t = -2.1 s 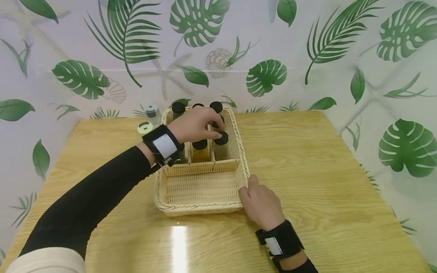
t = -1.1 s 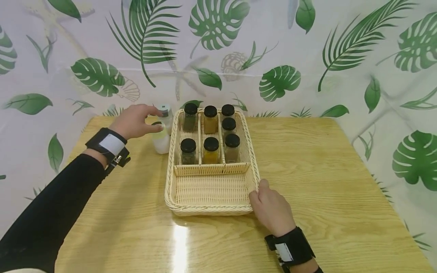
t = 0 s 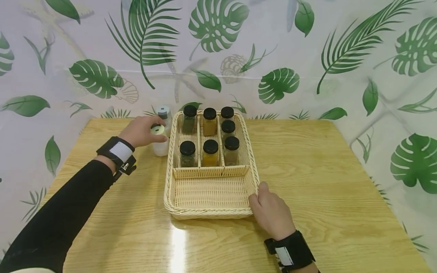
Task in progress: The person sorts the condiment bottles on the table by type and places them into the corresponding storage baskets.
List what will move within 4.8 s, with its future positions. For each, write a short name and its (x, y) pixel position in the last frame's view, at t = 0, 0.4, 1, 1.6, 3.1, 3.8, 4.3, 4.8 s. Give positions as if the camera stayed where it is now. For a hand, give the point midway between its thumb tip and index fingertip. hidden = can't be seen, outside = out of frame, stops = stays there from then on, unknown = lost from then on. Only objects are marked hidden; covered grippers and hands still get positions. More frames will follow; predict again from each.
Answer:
white shaker bottle with yellow-green lid: (160, 141) (160, 141) (158, 142) (156, 144) (161, 129) (177, 134) (194, 142) (208, 154)
left hand: (177, 133) (177, 132) (177, 133) (175, 134) (179, 118) (193, 123) (209, 130) (221, 141)

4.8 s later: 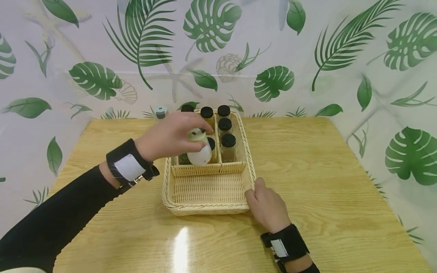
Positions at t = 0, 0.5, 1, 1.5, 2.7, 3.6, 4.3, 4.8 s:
white shaker bottle with yellow-green lid: (199, 148) (214, 158) (227, 168) (233, 175) (237, 186) stops
left hand: (215, 138) (230, 149) (242, 161) (249, 168) (252, 178) (254, 176) (243, 163) (210, 131)

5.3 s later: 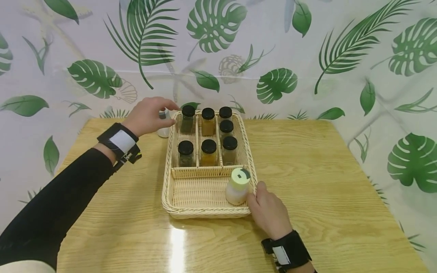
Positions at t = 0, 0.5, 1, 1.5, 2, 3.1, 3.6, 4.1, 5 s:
white shaker bottle with blue-gray lid: (164, 124) (164, 124) (164, 124) (164, 124) (165, 122) (163, 126) (156, 130) (154, 130) (183, 135)
left hand: (187, 118) (179, 113) (180, 113) (185, 114) (185, 115) (179, 122) (175, 124) (173, 122) (187, 132)

